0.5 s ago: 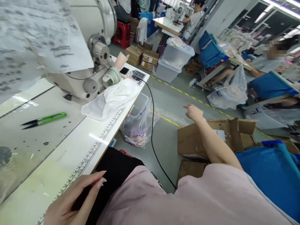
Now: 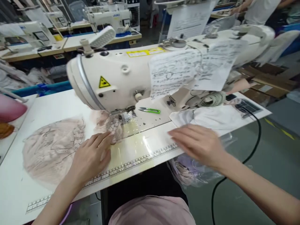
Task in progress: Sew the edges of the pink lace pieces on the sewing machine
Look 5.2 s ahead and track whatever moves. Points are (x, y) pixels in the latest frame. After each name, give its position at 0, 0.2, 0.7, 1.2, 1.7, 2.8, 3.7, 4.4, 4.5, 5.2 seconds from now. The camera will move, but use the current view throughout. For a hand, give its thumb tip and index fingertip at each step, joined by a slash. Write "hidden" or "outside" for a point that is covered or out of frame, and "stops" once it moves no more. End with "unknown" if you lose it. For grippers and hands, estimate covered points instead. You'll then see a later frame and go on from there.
pink lace piece: (111, 126) (110, 128) (111, 127) (116, 132) (115, 134) (115, 135) (116, 134) (116, 132) stops
left hand: (109, 146)/(114, 135) (106, 145)/(111, 139) (110, 134)/(112, 134) (113, 133)/(118, 126) (116, 137)/(120, 124) (116, 137)/(120, 124) (117, 134)/(119, 123) (116, 133)/(121, 123) stops
right hand: (177, 139)/(171, 136) (128, 142)/(122, 133) (115, 135)/(117, 133) (118, 133)/(118, 135) (118, 131)/(119, 134) (118, 132)/(120, 134) (122, 130)/(121, 133) (125, 122)/(122, 126) stops

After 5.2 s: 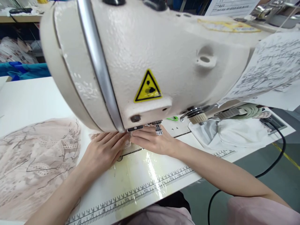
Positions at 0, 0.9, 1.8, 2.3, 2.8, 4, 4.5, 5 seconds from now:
pink lace piece: (122, 139) (117, 137) (96, 134) (95, 131) (95, 131) hidden (88, 124) (90, 120)
left hand: (123, 145)/(130, 136) (120, 140)/(122, 136) (121, 141)/(128, 131) (122, 141)/(127, 130) (120, 143)/(129, 134) (123, 139)/(122, 133) (123, 140)/(124, 130) (123, 141)/(125, 128)
right hand: (139, 134)/(133, 138) (137, 135)/(131, 139) (140, 129)/(132, 131) (143, 127)/(132, 127) (140, 129)/(130, 126) (132, 138)/(128, 127) (136, 133)/(131, 124) (137, 128)/(138, 127)

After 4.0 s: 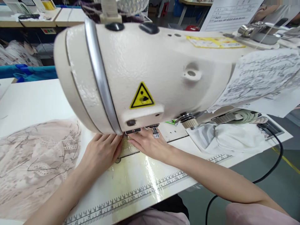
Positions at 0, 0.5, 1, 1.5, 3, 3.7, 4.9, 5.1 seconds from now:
pink lace piece: (37, 165) (37, 165) (37, 165) (37, 165) (122, 169) (124, 167) (124, 160) (124, 161)
right hand: (131, 140)/(127, 130) (135, 135)/(130, 127) (136, 131)/(137, 130) (137, 133)/(137, 130) unknown

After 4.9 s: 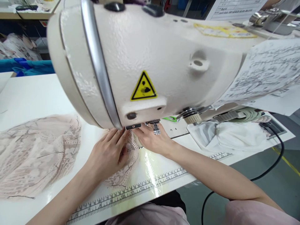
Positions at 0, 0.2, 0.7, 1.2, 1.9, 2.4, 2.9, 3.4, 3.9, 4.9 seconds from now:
pink lace piece: (124, 156) (123, 157) (118, 149) (119, 144) (122, 147) (122, 146) (122, 144) (121, 143) (118, 141) (120, 139)
left hand: (125, 147)/(129, 130) (125, 146)/(129, 129) (124, 192)/(125, 179) (126, 171)/(127, 160) (121, 151)/(130, 147) (120, 151)/(129, 146) (122, 149)/(131, 143) (121, 148)/(129, 141) (119, 146)/(124, 141) (121, 144)/(123, 136)
right hand: (142, 132)/(131, 125) (142, 132)/(131, 125) (145, 142)/(140, 150) (143, 154)/(145, 154) (136, 147)/(132, 148) unknown

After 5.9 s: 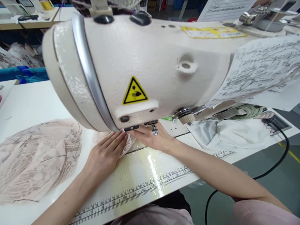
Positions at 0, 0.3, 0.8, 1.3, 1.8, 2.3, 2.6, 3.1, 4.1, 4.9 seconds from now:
pink lace piece: (119, 140) (116, 140) (115, 138) (114, 138) (113, 138) (113, 137) (112, 136) (110, 136) (106, 136) (104, 135)
left hand: (122, 147)/(129, 137) (116, 146)/(125, 136) (118, 145)/(124, 134) (122, 147)/(126, 133) (124, 146)/(127, 132) (124, 144)/(130, 134) (120, 145)/(125, 140) (118, 145)/(124, 136) (125, 145)/(127, 133) (126, 145)/(129, 134)
right hand: (141, 130)/(131, 130) (135, 134)/(129, 135) (134, 138)/(129, 142) (136, 134)/(130, 137) (140, 131)/(134, 132) unknown

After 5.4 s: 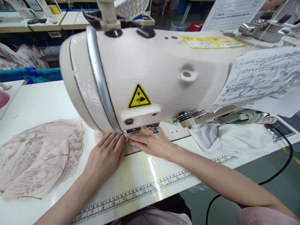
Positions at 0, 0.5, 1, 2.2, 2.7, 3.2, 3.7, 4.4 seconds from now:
pink lace piece: (41, 158) (41, 158) (41, 158) (41, 158) (43, 161) outside (130, 171) (125, 163)
left hand: (124, 145)/(125, 136) (125, 144)/(124, 134) (125, 145)/(126, 134) (103, 146)/(105, 132) outside (108, 194)/(107, 194) (132, 140)/(127, 135) unknown
right hand: (132, 142)/(127, 134) (132, 141)/(126, 130) (132, 141)/(127, 129) (134, 141)/(130, 134) (133, 143)/(132, 139) (136, 136)/(130, 134) (140, 141)/(140, 140) (137, 137)/(137, 135)

